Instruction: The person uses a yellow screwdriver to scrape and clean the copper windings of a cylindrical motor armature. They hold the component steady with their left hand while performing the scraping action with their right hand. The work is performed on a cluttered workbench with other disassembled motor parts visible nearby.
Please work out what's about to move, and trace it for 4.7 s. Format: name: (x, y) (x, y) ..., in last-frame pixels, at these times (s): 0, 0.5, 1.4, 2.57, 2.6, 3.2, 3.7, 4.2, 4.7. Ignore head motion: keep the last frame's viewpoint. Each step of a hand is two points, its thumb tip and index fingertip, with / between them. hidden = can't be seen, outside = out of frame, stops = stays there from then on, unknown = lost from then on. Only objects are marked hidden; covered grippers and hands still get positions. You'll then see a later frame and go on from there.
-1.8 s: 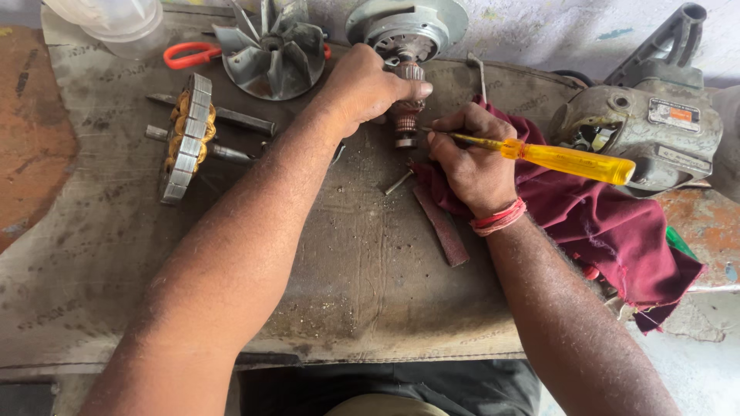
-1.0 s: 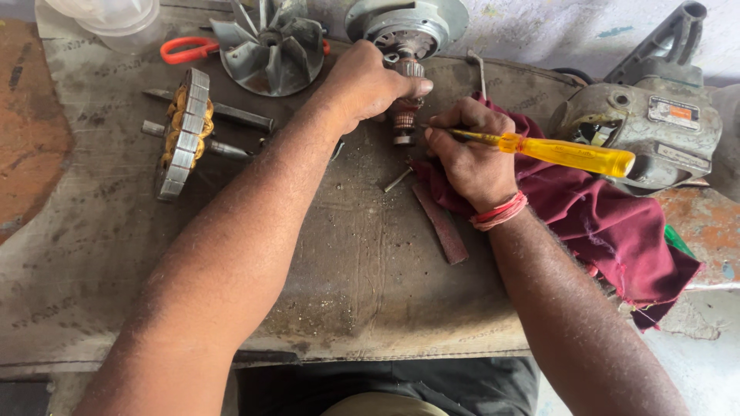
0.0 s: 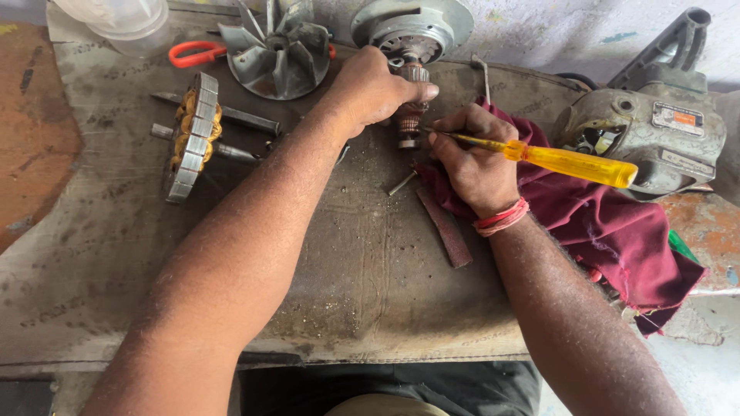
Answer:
yellow screwdriver: (535, 155) (538, 151) (535, 141) (526, 158) (525, 159) (546, 135) (533, 149) (530, 143) (534, 137)

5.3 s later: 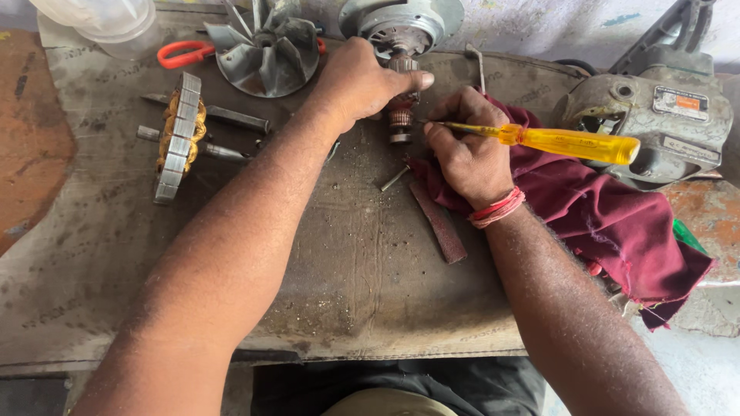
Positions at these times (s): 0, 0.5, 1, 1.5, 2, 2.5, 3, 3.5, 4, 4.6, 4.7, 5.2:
yellow screwdriver: (532, 136) (529, 142) (515, 150) (528, 142) (524, 143) (521, 136) (523, 132) (539, 137) (528, 142) (522, 142) (523, 139) (527, 131)
left hand: (427, 84)/(388, 86) (425, 84)/(386, 86) (422, 82)/(397, 77) (422, 82)/(401, 81) (422, 80)/(400, 79) (418, 80)/(398, 80) (420, 81)/(400, 79) (422, 81)/(398, 78) (417, 80)/(404, 80) stops
right hand: (431, 126)/(437, 121) (429, 128)/(437, 125) (417, 137)/(426, 130) (424, 127)/(432, 125) (423, 126)/(431, 124) (421, 123)/(432, 125) (422, 124)/(432, 126) (433, 123)/(442, 123) (424, 129)/(433, 126) (420, 125)/(431, 124) stops

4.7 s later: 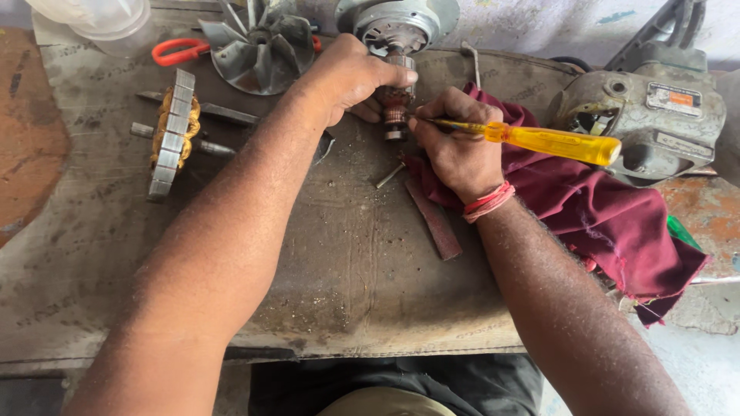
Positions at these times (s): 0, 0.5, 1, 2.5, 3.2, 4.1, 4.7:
yellow screwdriver: (517, 135) (520, 128) (541, 127) (517, 136) (552, 125) (518, 143) (517, 135)
right hand: (415, 120)/(426, 118) (413, 123)/(424, 120) (430, 117)/(442, 117) (411, 126)/(421, 123) (437, 107)/(444, 109) (413, 129)/(421, 123) (415, 135)/(421, 131)

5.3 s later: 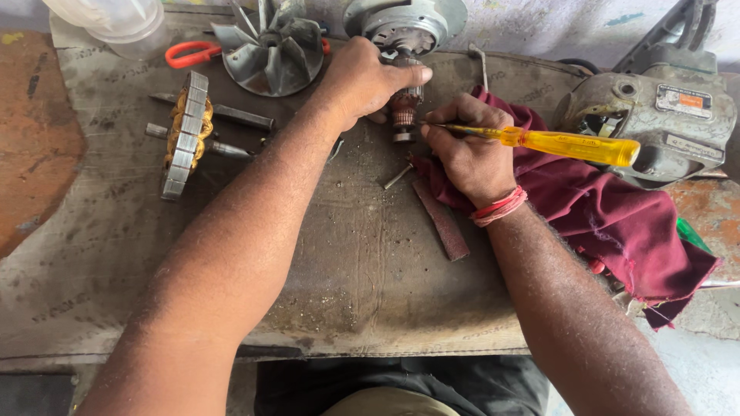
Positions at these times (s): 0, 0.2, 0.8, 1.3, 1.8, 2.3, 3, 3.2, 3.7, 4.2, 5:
yellow screwdriver: (532, 139) (531, 140) (522, 143) (526, 141) (537, 130) (533, 140) (533, 140) (530, 136) (541, 134) (531, 141) (512, 159)

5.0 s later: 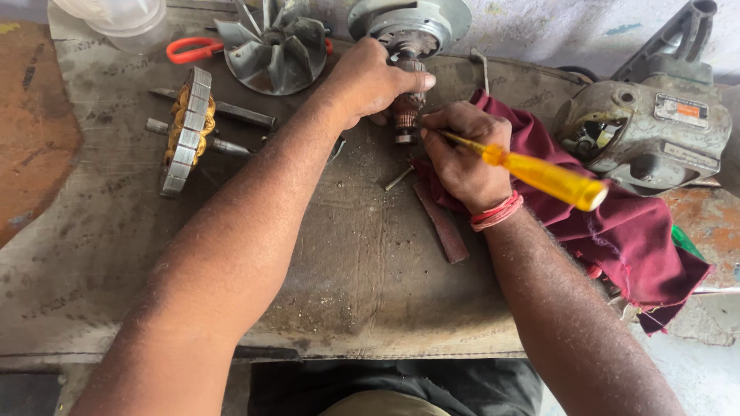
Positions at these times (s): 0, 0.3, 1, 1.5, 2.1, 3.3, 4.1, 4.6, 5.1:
yellow screwdriver: (513, 163) (521, 150) (534, 136) (558, 138) (528, 149) (525, 142) (545, 144) (531, 145) (531, 148)
right hand: (429, 130)/(430, 122) (431, 128)/(431, 119) (429, 129)/(431, 126) (447, 123)/(447, 121) (428, 131)/(432, 125) (423, 131)/(429, 126) (447, 129)/(447, 128) (434, 129)/(441, 130) (436, 133)/(440, 130)

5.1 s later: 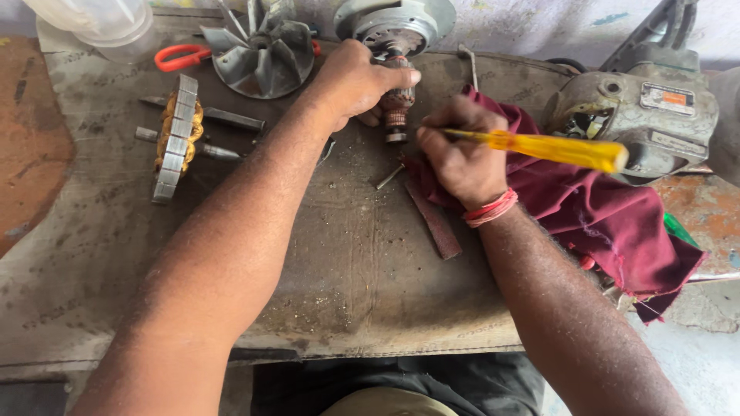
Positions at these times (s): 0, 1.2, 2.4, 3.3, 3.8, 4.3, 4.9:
yellow screwdriver: (520, 143) (514, 144) (511, 154) (502, 154) (528, 140) (513, 142) (511, 144)

